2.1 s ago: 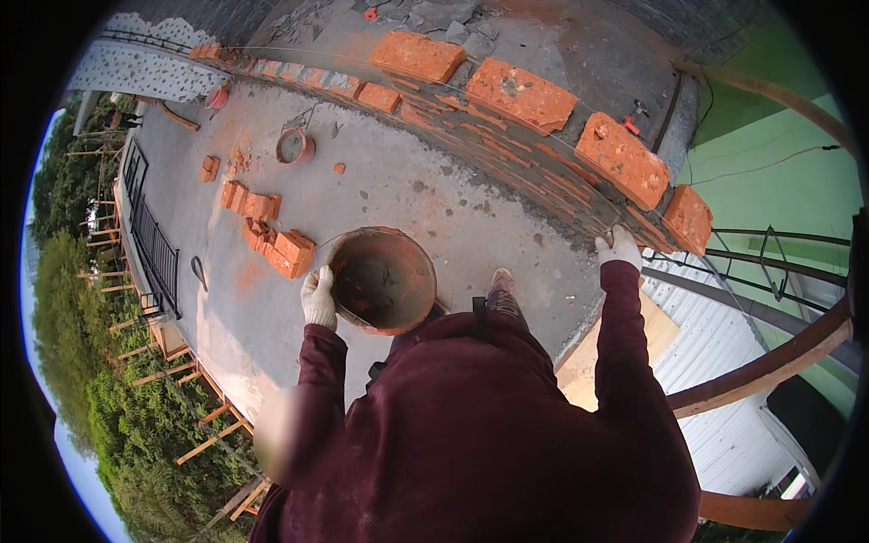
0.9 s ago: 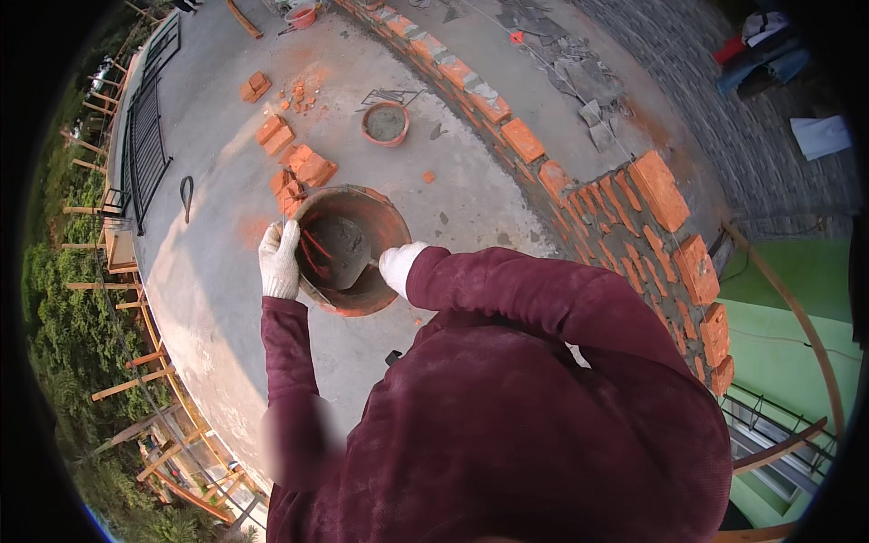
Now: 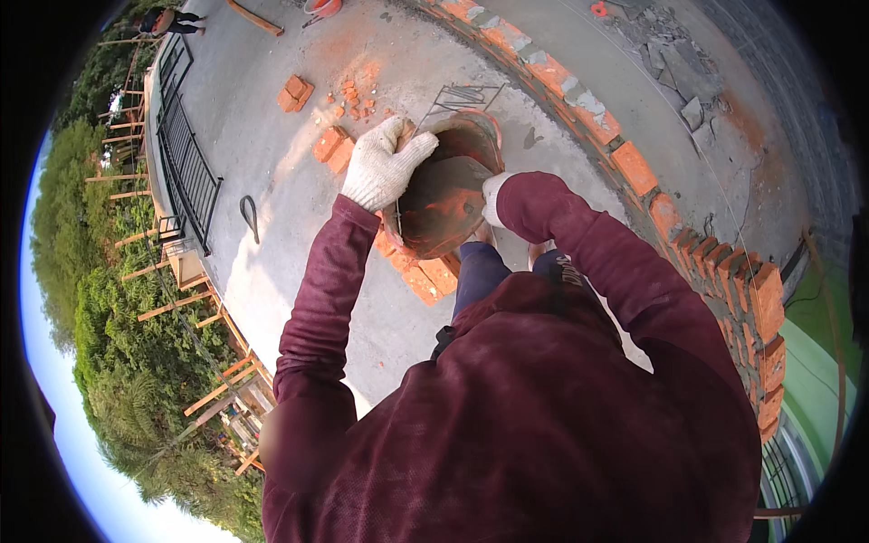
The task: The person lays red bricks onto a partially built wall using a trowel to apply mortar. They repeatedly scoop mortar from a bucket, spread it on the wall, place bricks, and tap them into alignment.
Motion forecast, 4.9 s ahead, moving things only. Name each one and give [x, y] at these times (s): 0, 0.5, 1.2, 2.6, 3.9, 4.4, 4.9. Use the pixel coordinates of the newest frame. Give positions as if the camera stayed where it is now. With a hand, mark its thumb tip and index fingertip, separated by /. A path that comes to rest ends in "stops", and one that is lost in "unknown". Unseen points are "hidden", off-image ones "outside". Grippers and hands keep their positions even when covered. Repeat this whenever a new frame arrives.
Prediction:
nearly empty orange bucket: [443, 187] [504, 137] [538, 188] [517, 198] [535, 188] [550, 173] [548, 138]
wooden-handled steel trowel: [455, 194] [483, 171] [609, 177] [604, 148] [628, 185] [567, 156] [559, 111]
left hand: [437, 140]/[411, 149] [470, 89]/[462, 91] [510, 186]/[507, 193] [492, 188]/[487, 190] [506, 171]/[506, 177] [528, 119]/[530, 132] [520, 57]/[526, 69]
right hand: [493, 209]/[494, 195] [505, 227]/[497, 211] [622, 224]/[616, 210] [596, 164]/[597, 172] [622, 205]/[632, 198] [595, 213]/[598, 186] [588, 196]/[592, 154]

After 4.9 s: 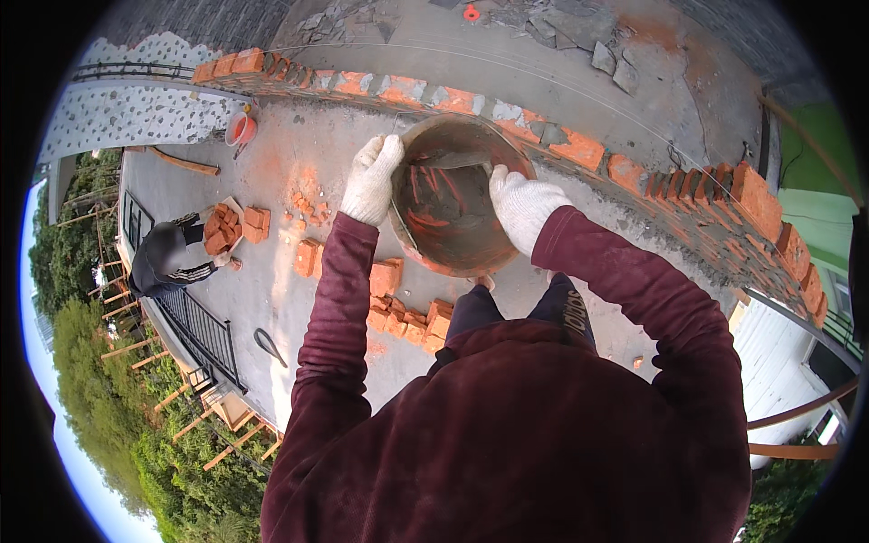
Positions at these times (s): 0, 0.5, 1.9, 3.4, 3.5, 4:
nearly empty orange bucket: [459, 194] [426, 182] [528, 227] [515, 239] stops
wooden-handled steel trowel: [459, 160] [460, 211] [525, 258] [578, 164] [571, 159] [592, 195]
left hand: [395, 137]/[409, 141] [357, 126]/[371, 127] [488, 207]/[481, 220] [504, 242]/[502, 249] stops
right hand: [524, 223]/[508, 182] [527, 235]/[508, 191] [569, 296]/[549, 290] [581, 182]/[585, 186] [576, 177]/[581, 180] [585, 207]/[595, 203]

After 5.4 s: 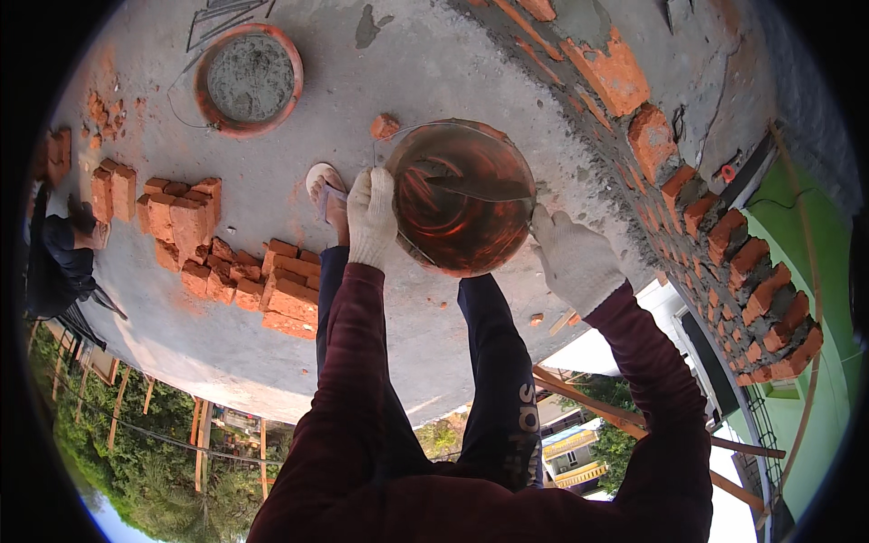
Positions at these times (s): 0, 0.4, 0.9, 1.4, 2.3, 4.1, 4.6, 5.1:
nearly empty orange bucket: [459, 197] [459, 203] [470, 204] [443, 209] [422, 64] [227, 201] stops
orange bucket full of mortar: [248, 79] [248, 79] [248, 79] [248, 79] [248, 79] [488, 146] [521, 167] [521, 167]
wooden-handled steel trowel: [489, 189] [477, 236] [484, 187] [439, 232] [664, 165] [548, 237] [548, 173] [504, 175]
left hand: [378, 166]/[391, 183] [395, 174]/[403, 186] [416, 181]/[417, 194] [384, 177]/[386, 185] [345, 100]/[359, 82] [440, 128]/[444, 137] [457, 159]/[446, 142] [375, 381]/[365, 353]
right hand: [556, 246]/[552, 210] [524, 268]/[521, 236] [515, 258]/[520, 222] [486, 278]/[484, 270] [630, 216]/[653, 202] [541, 299]/[548, 291] [543, 216]/[549, 205] [504, 207]/[504, 199]

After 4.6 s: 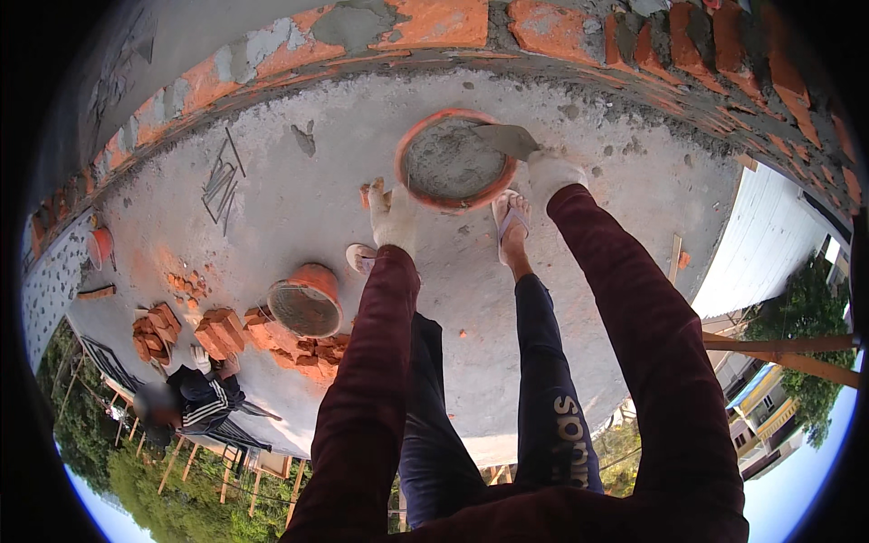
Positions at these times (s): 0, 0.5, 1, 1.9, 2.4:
wooden-handled steel trowel: [512, 141] [488, 169] [518, 159] [518, 56] [496, 49]
left hand: [404, 193]/[396, 183] [434, 404]/[419, 382] [431, 393]/[418, 377] [423, 390]/[412, 375] [418, 388]/[408, 374]
right hand: [536, 183]/[539, 169] [506, 197]/[505, 189] [561, 202]/[559, 184] [527, 91]/[520, 105] [521, 87]/[533, 96]

